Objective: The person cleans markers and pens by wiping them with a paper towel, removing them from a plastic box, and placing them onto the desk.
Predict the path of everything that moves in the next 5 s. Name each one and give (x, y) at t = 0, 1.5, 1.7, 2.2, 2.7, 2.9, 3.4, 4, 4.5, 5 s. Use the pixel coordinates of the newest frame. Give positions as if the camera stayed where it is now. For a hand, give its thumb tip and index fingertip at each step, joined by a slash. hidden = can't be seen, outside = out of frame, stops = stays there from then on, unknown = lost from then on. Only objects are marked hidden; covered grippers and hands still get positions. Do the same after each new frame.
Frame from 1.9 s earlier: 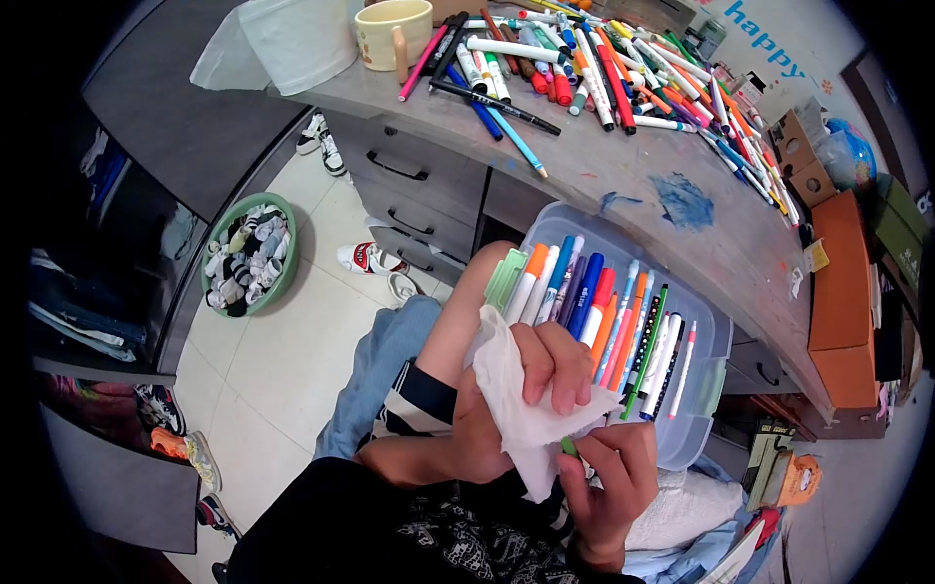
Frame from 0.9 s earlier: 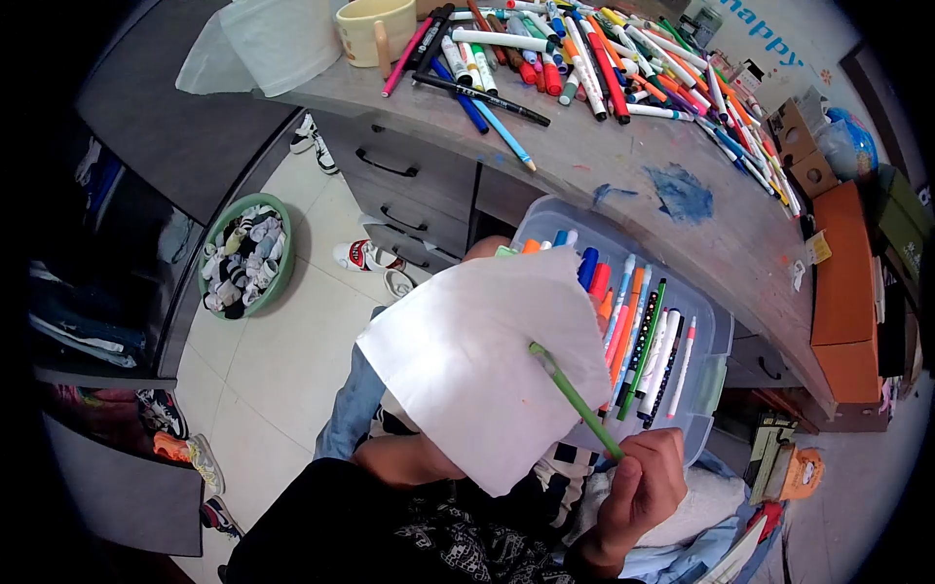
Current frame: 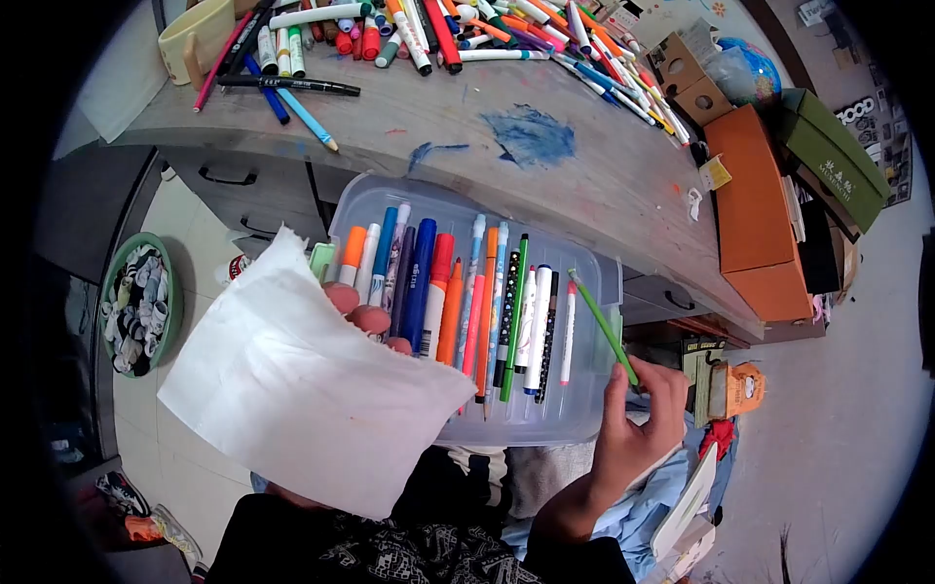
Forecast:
white paper towel: (304, 383) (312, 393) (319, 393) (315, 408) (317, 398) (321, 394) (319, 393) (329, 401) (361, 407) (310, 372)
green pencil: (605, 330) (560, 340) stops
white marker with blue cap: (602, 88) (602, 88) (602, 88) (602, 88) (602, 88) (602, 88) (602, 88) (602, 88) (596, 218) (643, 257)
small metal drawing compass: hidden hidden hidden hidden hidden (665, 98) (689, 132) (709, 241) (703, 251) (703, 251)
left hand: (292, 310)/(351, 261) (278, 339)/(334, 279) (276, 349)/(329, 286) (273, 392)/(331, 294) (300, 366)/(348, 295) (317, 364)/(357, 296) (303, 355)/(355, 294) (263, 345)/(329, 275) (282, 398)/(350, 282) (223, 373)/(299, 295)
right hand: (618, 372)/(631, 366) (658, 311)/(659, 298) (678, 174)/(680, 163) (640, 93)/(644, 86) (665, 97)/(669, 97) (687, 102)/(691, 101) (708, 137)/(714, 138) (739, 258)/(747, 251) (650, 255)/(655, 231) (673, 345)/(695, 325)

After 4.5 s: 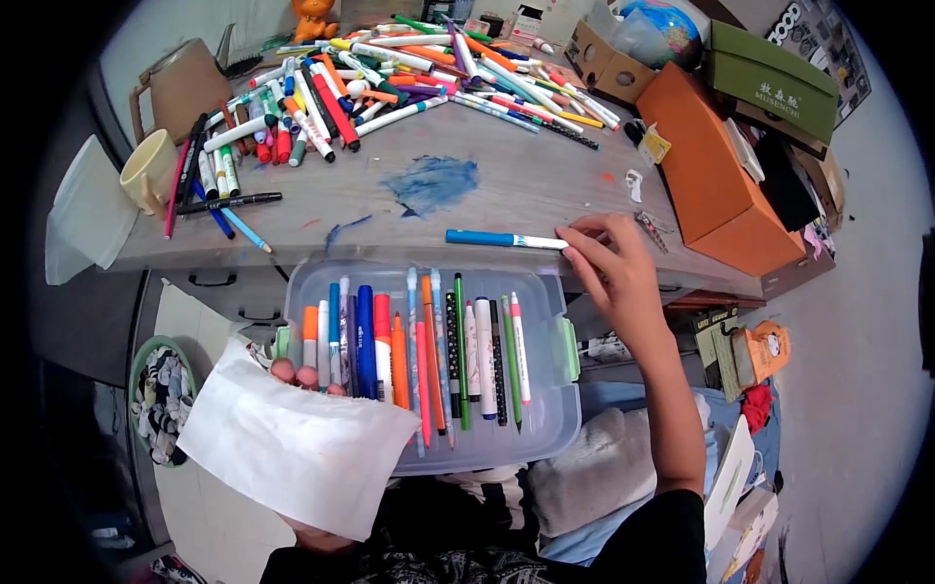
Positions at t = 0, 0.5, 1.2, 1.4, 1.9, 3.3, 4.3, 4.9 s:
white paper towel: (295, 442) (287, 428) (263, 548) (260, 538) (254, 508) (218, 496) (217, 440) (271, 423)
white marker with blue cap: (507, 239) (508, 285) (194, 473) (196, 482) (210, 468) (240, 477) (168, 469) (191, 547)
left hand: (243, 439)/(270, 356) (224, 436)/(266, 370) (188, 510)/(209, 516) (186, 512)/(221, 522) (192, 494)/(216, 495) (133, 472)/(169, 481) (193, 436)/(209, 360) (246, 399)/(300, 349)
right hand: (572, 257)/(568, 233) (578, 347)/(590, 321) (326, 507)/(321, 497) (358, 495)/(353, 489) (362, 514)/(336, 495) (344, 490)/(352, 481) (414, 536)/(444, 489) (426, 547)/(441, 486)

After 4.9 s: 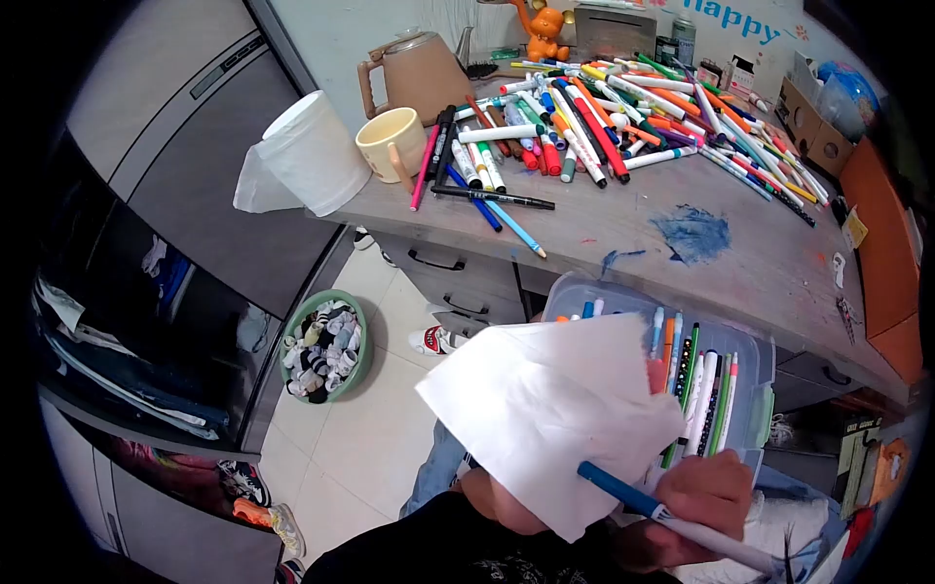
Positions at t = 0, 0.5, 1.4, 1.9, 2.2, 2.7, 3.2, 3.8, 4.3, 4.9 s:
white paper towel: (552, 416) (589, 400) (509, 465) (484, 459) (482, 463) (489, 472) (437, 394) (465, 395) (499, 409) (523, 378)
white marker with blue cap: (675, 520) (723, 512) (528, 429) (506, 441) (518, 459) (581, 477) (776, 409) (760, 397) (742, 404) (742, 404)
left hand: (542, 389)/(599, 357) (565, 401)/(625, 349) (466, 412)/(490, 441) (410, 401)/(447, 424) (400, 399)/(431, 430) (392, 396)/(423, 436) (379, 365)/(391, 363) (391, 323)/(411, 319) (441, 323)/(458, 315) (444, 339)/(541, 288)
right hand: (647, 554)/(677, 504) (617, 517)/(657, 475) (586, 487)/(624, 457) (582, 495)/(607, 467) (601, 495)/(625, 467) (651, 497)/(682, 471) (810, 441)/(824, 434) (781, 416)/(786, 421) (802, 389)/(801, 397) (815, 226)/(813, 221)

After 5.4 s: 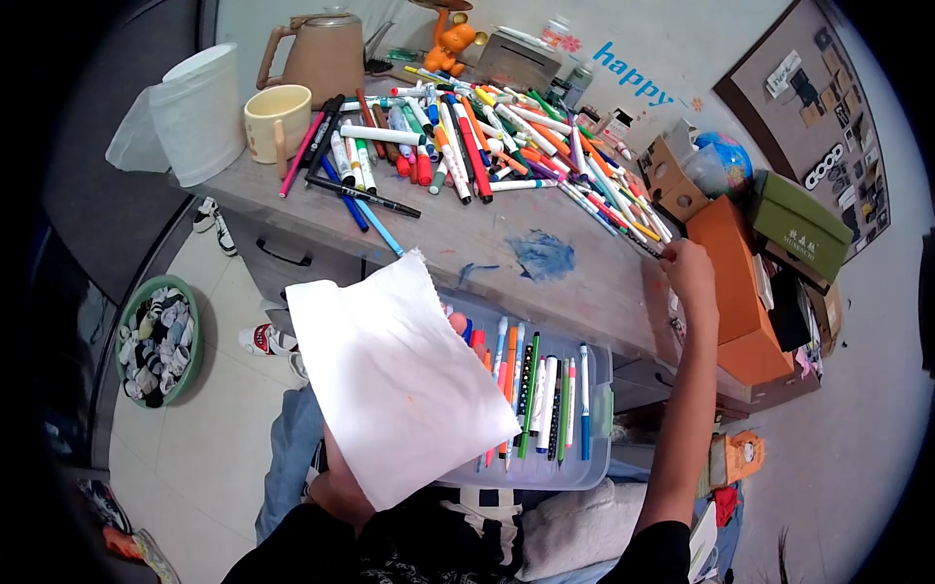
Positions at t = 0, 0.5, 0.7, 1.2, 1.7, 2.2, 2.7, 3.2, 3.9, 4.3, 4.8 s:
white paper towel: (394, 380) (386, 371) (381, 367) (337, 402) (356, 469) (384, 453) (386, 447) (379, 457) (373, 450) (390, 453) (392, 454)
black star-patterned pen with green band: (634, 238) (599, 272) (455, 432) (401, 404) hidden hidden hidden hidden (442, 455) (450, 456) (463, 465)
left hand: (304, 340)/(406, 291) (319, 347)/(412, 307) (346, 367)/(428, 330) (335, 363)/(370, 392) (407, 512)/(362, 456) (383, 469)/(384, 444) (421, 492)/(394, 440) (372, 470)/(382, 449) (333, 422)/(364, 438) (343, 396)/(372, 435) (366, 389)/(368, 435)
right hand: (669, 263)/(667, 257) (646, 347)/(659, 326) (548, 500)/(551, 455) (439, 437)/(450, 413) (435, 464)/(450, 441) (457, 471)/(468, 450) (462, 471)/(472, 450) (458, 477)/(469, 455) (462, 481)/(478, 467) (471, 483)/(493, 469) (478, 487)/(502, 471)

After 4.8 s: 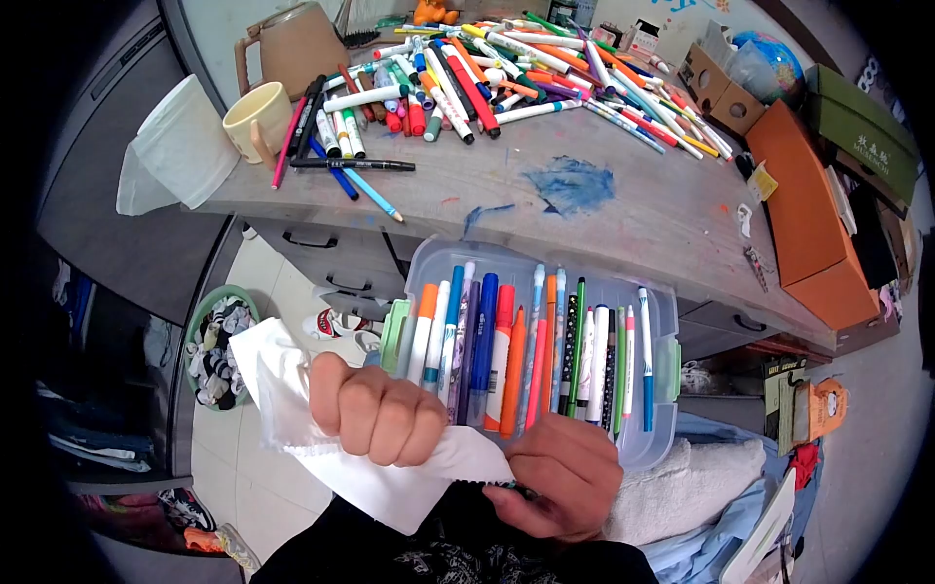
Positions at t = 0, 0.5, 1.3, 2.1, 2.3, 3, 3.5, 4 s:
white paper towel: (351, 453) (350, 442) (344, 431) (322, 491) (341, 514) (347, 365) (353, 449) (315, 462)
black star-patterned pen with green band: (446, 464) (445, 455) (483, 480) (532, 510) (546, 538) (550, 443) hidden hidden
left hand: (310, 381)/(328, 431) (297, 371)/(319, 416) (292, 347)/(323, 398) (342, 501)/(356, 495) (369, 509)/(378, 502) (337, 326)/(393, 302) (317, 359)/(364, 407) (265, 354)/(319, 450)
right hand: (480, 485)/(509, 467) (481, 485)/(513, 468) (502, 518)/(540, 497) (527, 538)/(538, 503) (497, 542)/(502, 517) (533, 486)/(529, 430) (497, 452)/(507, 422) (475, 456)/(487, 424)

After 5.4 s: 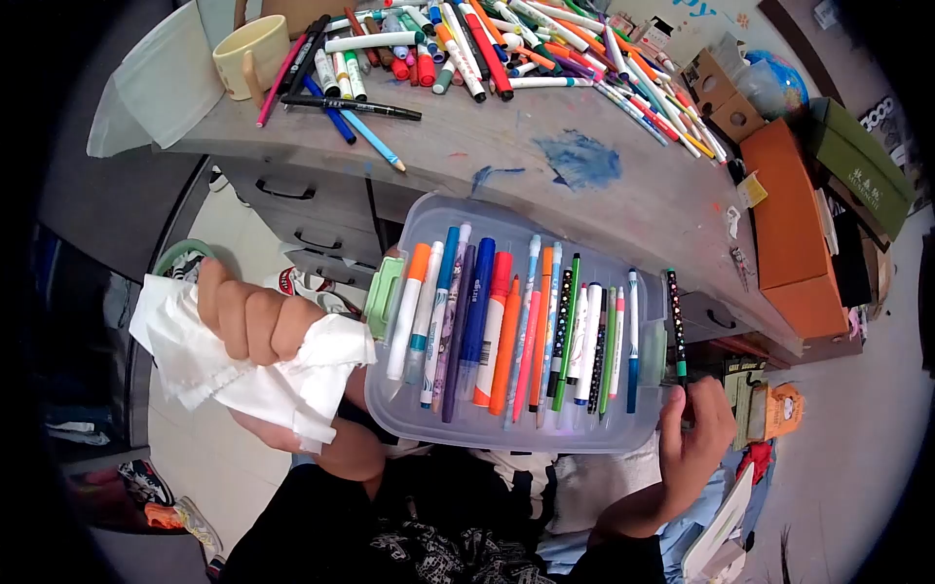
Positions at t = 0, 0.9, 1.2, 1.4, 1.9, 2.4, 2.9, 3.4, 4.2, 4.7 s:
white paper towel: (248, 365) (297, 289) (296, 290) (305, 289) (301, 289) (303, 288) (306, 284) (298, 287) (299, 284) (291, 358)
black star-patterned pen with green band: (678, 330) (625, 345) stops
light blue patterned pencil: (634, 114) (634, 114) (634, 114) (634, 114) (631, 114) (651, 134) (701, 115) (741, 149) (801, 312) (287, 248)
left hand: (189, 275)/(208, 309) (226, 263)/(295, 196) (228, 267)/(295, 197) (233, 271)/(306, 201) (224, 279)/(300, 204) (222, 272)/(306, 197) (228, 277)/(299, 201) (219, 276)/(293, 202) (240, 271)/(340, 194) (251, 304)/(371, 300)
right hand: (676, 393)/(686, 404) (667, 377)/(685, 386) (693, 340)/(707, 347) (697, 266)/(710, 274) (667, 148)/(672, 145) (702, 180)/(705, 179) (759, 125)/(753, 127) (754, 128)/(745, 129) (650, 381)/(645, 357) (423, 426)/(440, 404)

